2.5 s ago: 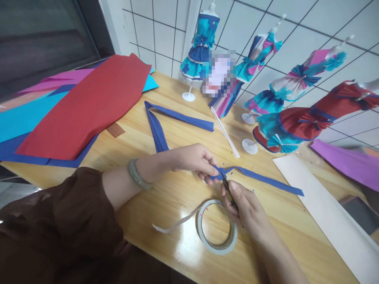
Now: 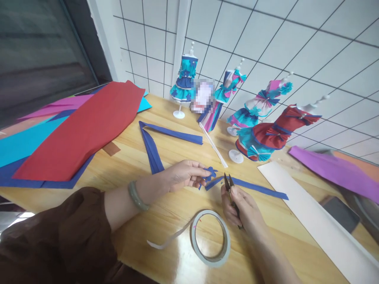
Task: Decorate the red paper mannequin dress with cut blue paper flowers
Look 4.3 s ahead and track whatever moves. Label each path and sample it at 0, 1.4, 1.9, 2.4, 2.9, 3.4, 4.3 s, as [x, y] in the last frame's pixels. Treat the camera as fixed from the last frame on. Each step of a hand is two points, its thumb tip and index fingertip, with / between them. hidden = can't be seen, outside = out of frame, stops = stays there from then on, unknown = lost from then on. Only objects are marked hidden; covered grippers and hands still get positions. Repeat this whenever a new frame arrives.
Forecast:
black and yellow thread snips: [231, 193] [227, 196] [228, 201] [225, 198] [224, 198] [224, 199] [233, 188]
long blue paper strip: [252, 186] [260, 185] [259, 185] [256, 185] stops
blue paper flower: [210, 173] [214, 176] [217, 184] stops
left hand: [214, 175]/[213, 178] [217, 174]/[213, 178] [221, 182]/[218, 187] [223, 185]/[219, 189] [223, 185]/[219, 190] [222, 184]/[220, 189] [219, 180]/[218, 187]
right hand: [230, 187]/[222, 195] [229, 185]/[217, 196] [227, 186]/[217, 201] [226, 186]/[217, 203] [225, 185]/[217, 203] [225, 185]/[218, 205] [220, 186]/[222, 192]

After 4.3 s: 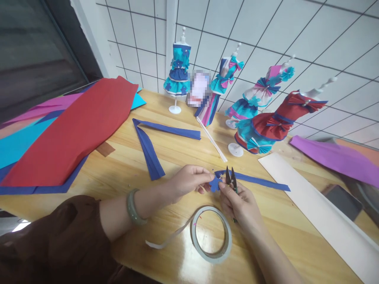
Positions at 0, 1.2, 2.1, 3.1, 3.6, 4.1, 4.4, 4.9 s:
black and yellow thread snips: [232, 183] [227, 197] [225, 193] [229, 189] [234, 184] [231, 187] [229, 189] [221, 190]
right hand: [219, 183]/[221, 188] [228, 181]/[215, 193] [227, 180]/[221, 202] [235, 177]/[225, 203] [219, 181]/[221, 188] unknown

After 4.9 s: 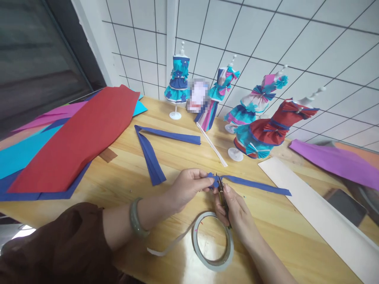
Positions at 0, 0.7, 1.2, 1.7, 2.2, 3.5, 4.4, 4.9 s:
black and yellow thread snips: [222, 195] [220, 194] [219, 193] [230, 192] [233, 187] [234, 185] [237, 186] [239, 183]
blue paper flower: [213, 181] [213, 182] [214, 183] [213, 181] [216, 194] [216, 186] [217, 191] [214, 191]
left hand: [217, 180]/[217, 185] [216, 182]/[216, 187] [217, 183]/[217, 187] [216, 181]/[215, 184] [220, 195]/[217, 197] [222, 192]/[217, 194] [218, 183]/[216, 194] [218, 195]/[214, 198]
right hand: [225, 186]/[214, 196] [223, 186]/[215, 198] [223, 185]/[216, 199] [233, 181]/[222, 191] [221, 185]/[222, 194] [223, 183]/[221, 193] [220, 188]/[219, 193] [226, 183]/[222, 192]

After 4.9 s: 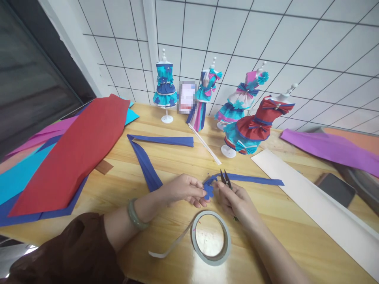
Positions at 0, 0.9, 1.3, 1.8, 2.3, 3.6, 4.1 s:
black and yellow thread snips: [227, 182] [222, 177] [235, 196] [258, 216] stops
long blue paper strip: [247, 178] [247, 170] [249, 169] [248, 174] [281, 196] [292, 208] [292, 208]
blue paper flower: [208, 191] [206, 186] [205, 183] [193, 162] [191, 160] [189, 170] [189, 172]
small blue paper scrap: hidden hidden hidden [194, 187] [194, 187] [234, 174] [211, 185]
left hand: [211, 195]/[208, 198] [209, 185]/[208, 190] [207, 181]/[205, 186] [194, 161]/[193, 166] [193, 161]/[192, 165] [188, 174]/[187, 175] [190, 170]/[186, 157]
right hand: [218, 182]/[216, 191] [222, 185]/[221, 192] [236, 191]/[237, 201] [210, 188]/[203, 182] [231, 178]/[225, 173] [238, 171]/[241, 169] [215, 182]/[222, 168]

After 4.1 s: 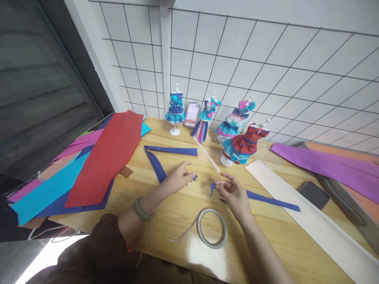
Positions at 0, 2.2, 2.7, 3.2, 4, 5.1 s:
roll of white double-sided tape: [212, 228] [212, 228] [212, 228] [212, 228] [219, 224] [215, 208]
right hand: [215, 185]/[220, 175] [206, 181]/[202, 183] [199, 178]/[196, 179] [205, 184]/[202, 183] [213, 209]/[208, 211] [210, 195]/[204, 197]

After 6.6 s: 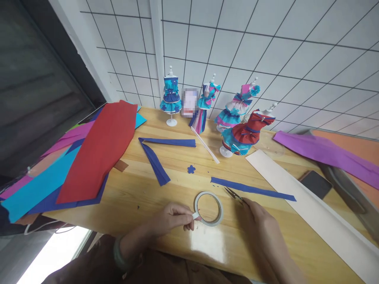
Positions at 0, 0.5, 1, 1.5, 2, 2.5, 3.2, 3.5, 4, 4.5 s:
black and yellow thread snips: [238, 198] [222, 214] [218, 213] [215, 219] [215, 222] [237, 223] [231, 228] [224, 221] [228, 227] [219, 242]
left hand: [194, 218]/[195, 229] [199, 217]/[200, 229] [205, 218]/[212, 214] [205, 217]/[205, 222] [186, 223]/[184, 229] [213, 226]/[209, 230] [210, 214]/[206, 224] [209, 226]/[205, 213] [208, 232]/[206, 219] [213, 234]/[213, 225]
right hand: [245, 210]/[241, 201] [202, 217]/[205, 213] [205, 215]/[204, 228] [201, 221]/[199, 228] [211, 222]/[210, 208] [222, 220]/[220, 219] [214, 227]/[211, 226] [220, 228]/[212, 221] [213, 228]/[209, 225] [220, 241]/[207, 228]

